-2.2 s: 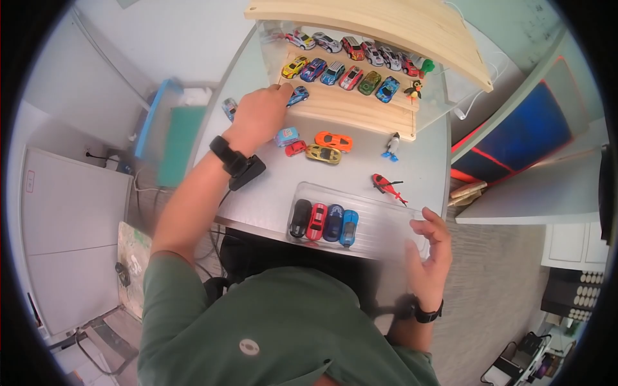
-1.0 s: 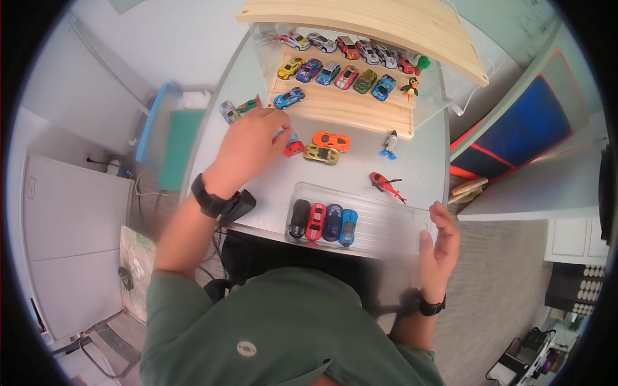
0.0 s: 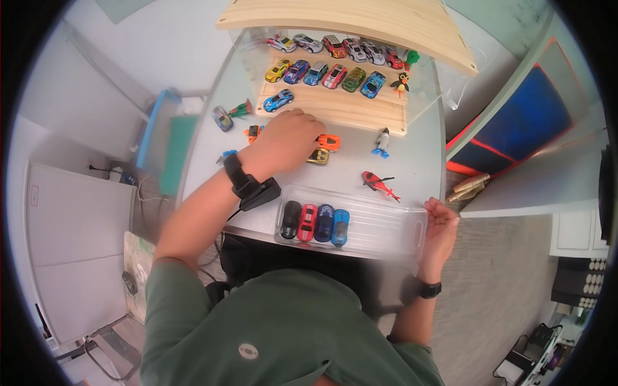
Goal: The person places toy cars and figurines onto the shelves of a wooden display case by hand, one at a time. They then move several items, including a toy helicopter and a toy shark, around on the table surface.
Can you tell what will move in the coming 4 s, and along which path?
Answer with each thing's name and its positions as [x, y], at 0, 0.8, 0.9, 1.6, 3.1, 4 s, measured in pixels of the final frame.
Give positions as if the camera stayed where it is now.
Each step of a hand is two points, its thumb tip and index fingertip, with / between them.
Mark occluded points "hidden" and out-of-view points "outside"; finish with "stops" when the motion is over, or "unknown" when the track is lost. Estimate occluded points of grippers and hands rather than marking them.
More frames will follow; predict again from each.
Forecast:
orange toy car: [326, 142] [311, 108] [310, 105] [305, 104] stops
left hand: [313, 146]/[316, 135] [305, 116]/[296, 108] [305, 113]/[295, 105] [279, 115]/[268, 108] [267, 112]/[260, 105] [267, 112]/[264, 100]
right hand: [456, 218]/[436, 206] [453, 217]/[432, 205] [454, 218]/[433, 206] [444, 212]/[437, 206] unknown

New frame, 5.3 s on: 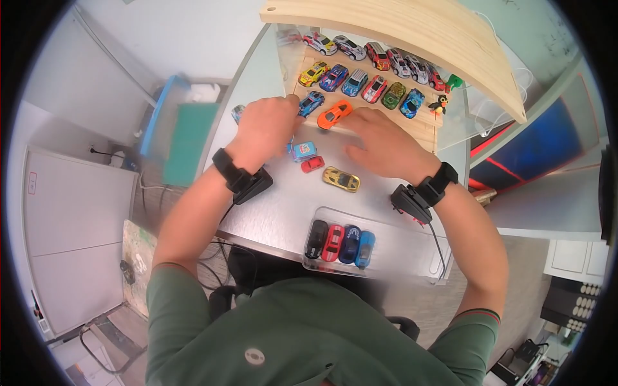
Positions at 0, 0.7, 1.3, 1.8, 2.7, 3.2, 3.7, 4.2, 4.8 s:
left hand: [299, 119]/[288, 117] [296, 122]/[292, 109] [295, 123]/[291, 110] [309, 128]/[296, 105] [314, 128]/[301, 102] [313, 127]/[300, 104] [312, 126]/[300, 104] [316, 125]/[300, 105] [282, 157]/[278, 137]

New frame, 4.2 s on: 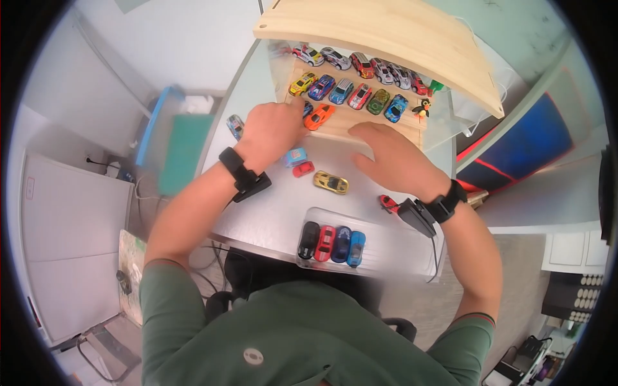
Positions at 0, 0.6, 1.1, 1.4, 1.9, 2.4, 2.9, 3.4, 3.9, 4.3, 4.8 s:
gold toy car: [331, 182] [331, 182] [331, 182] [331, 183] [336, 172] [341, 151] [340, 145] [342, 137] [341, 124] stops
left hand: [305, 132]/[290, 113] [274, 162]/[270, 143] [291, 171]/[303, 147] [310, 182]/[319, 172] [325, 191]/[326, 169] [323, 168]/[333, 157] [324, 166]/[333, 153] [326, 157]/[334, 144] [324, 142]/[328, 132] [320, 139]/[325, 126] [324, 140]/[328, 121]
right hand: [358, 157]/[355, 133] [407, 217]/[410, 187] [398, 230]/[398, 209] [391, 226]/[394, 207] [366, 203]/[367, 188] [355, 184]/[355, 175] [352, 184]/[350, 171] [352, 179]/[354, 169] [351, 167]/[348, 151] [351, 164]/[350, 151] [349, 161]/[348, 148]

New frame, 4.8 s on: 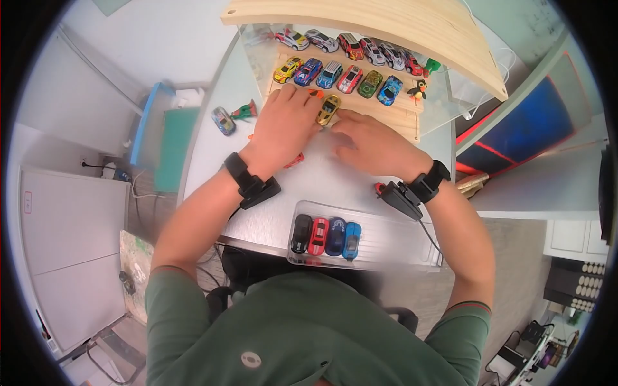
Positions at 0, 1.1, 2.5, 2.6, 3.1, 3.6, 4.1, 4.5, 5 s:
left hand: [313, 127]/[316, 107] [310, 122]/[314, 102] [317, 126]/[317, 107] [317, 124]/[318, 106] [314, 122]/[316, 108] [314, 123]/[316, 107] [263, 141]/[257, 131] [241, 159]/[235, 153] [230, 174]/[225, 172]
right hand: [340, 149]/[339, 135] [338, 147]/[337, 133] [341, 146]/[338, 132] [341, 147]/[338, 134] [340, 147]/[339, 133] [340, 147]/[339, 135] [344, 151]/[342, 139] [345, 147]/[339, 118] [341, 144]/[328, 113]

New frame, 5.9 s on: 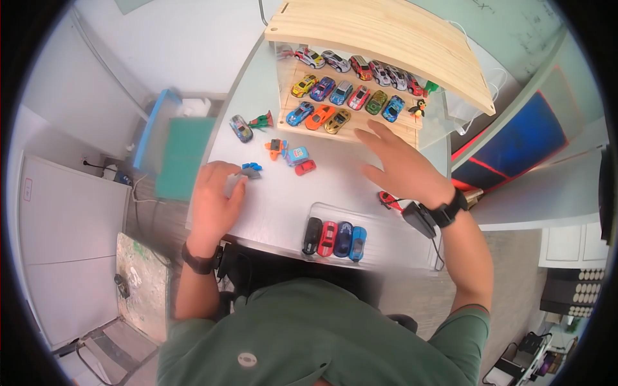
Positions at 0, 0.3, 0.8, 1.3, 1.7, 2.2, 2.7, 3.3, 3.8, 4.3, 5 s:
gray and blue toy shark: [250, 171] [250, 171] [257, 172] [257, 176] [259, 179] [262, 178] [262, 186] [271, 182] [272, 179] [266, 179] [244, 169]
left hand: [240, 181]/[236, 170] [243, 186]/[241, 155] [253, 181]/[251, 163] [258, 185]/[253, 164] [261, 188]/[257, 167] [267, 188]/[260, 167] [263, 194]/[262, 175] [258, 182]/[270, 171] [258, 178]/[267, 168] [267, 187]/[265, 170] [248, 170]/[248, 154]
right hand: [367, 168]/[361, 133] [408, 222]/[411, 187] [421, 248]/[428, 219] [435, 248]/[430, 222] [432, 245]/[429, 220] [430, 244]/[431, 219] [430, 244]/[433, 220] [427, 246]/[432, 222] [424, 245]/[431, 221] stops

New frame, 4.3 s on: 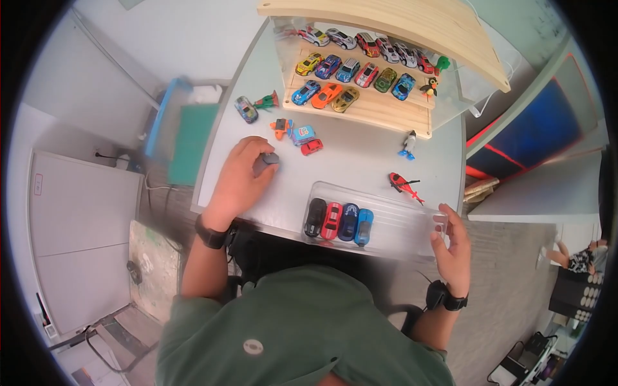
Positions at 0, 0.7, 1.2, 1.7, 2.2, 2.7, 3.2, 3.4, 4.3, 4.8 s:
gray and blue toy shark: [268, 159] [245, 149] [250, 153] [250, 153] [250, 153] [250, 153] hidden hidden hidden hidden
silver patterned toy car: [246, 109] [246, 109] [246, 108] [260, 113] [346, 136] [355, 155] [365, 127] [366, 126] [369, 109] [368, 107]
left hand: [270, 168]/[269, 150] [251, 151]/[251, 135] [249, 120]/[239, 88] [258, 133]/[260, 92] [335, 154]/[356, 118] [343, 161]/[358, 147] [354, 125]/[368, 114] [357, 122]/[368, 113] [352, 119]/[344, 109] [356, 121]/[342, 107]
right hand: [433, 235]/[443, 207] [432, 235]/[444, 207] [467, 228]/[451, 209] [469, 223]/[455, 208] [461, 220]/[458, 206] [449, 203]/[451, 183] [394, 169]/[394, 147] [383, 158]/[383, 142] [379, 147]/[379, 130] [377, 143]/[376, 127]

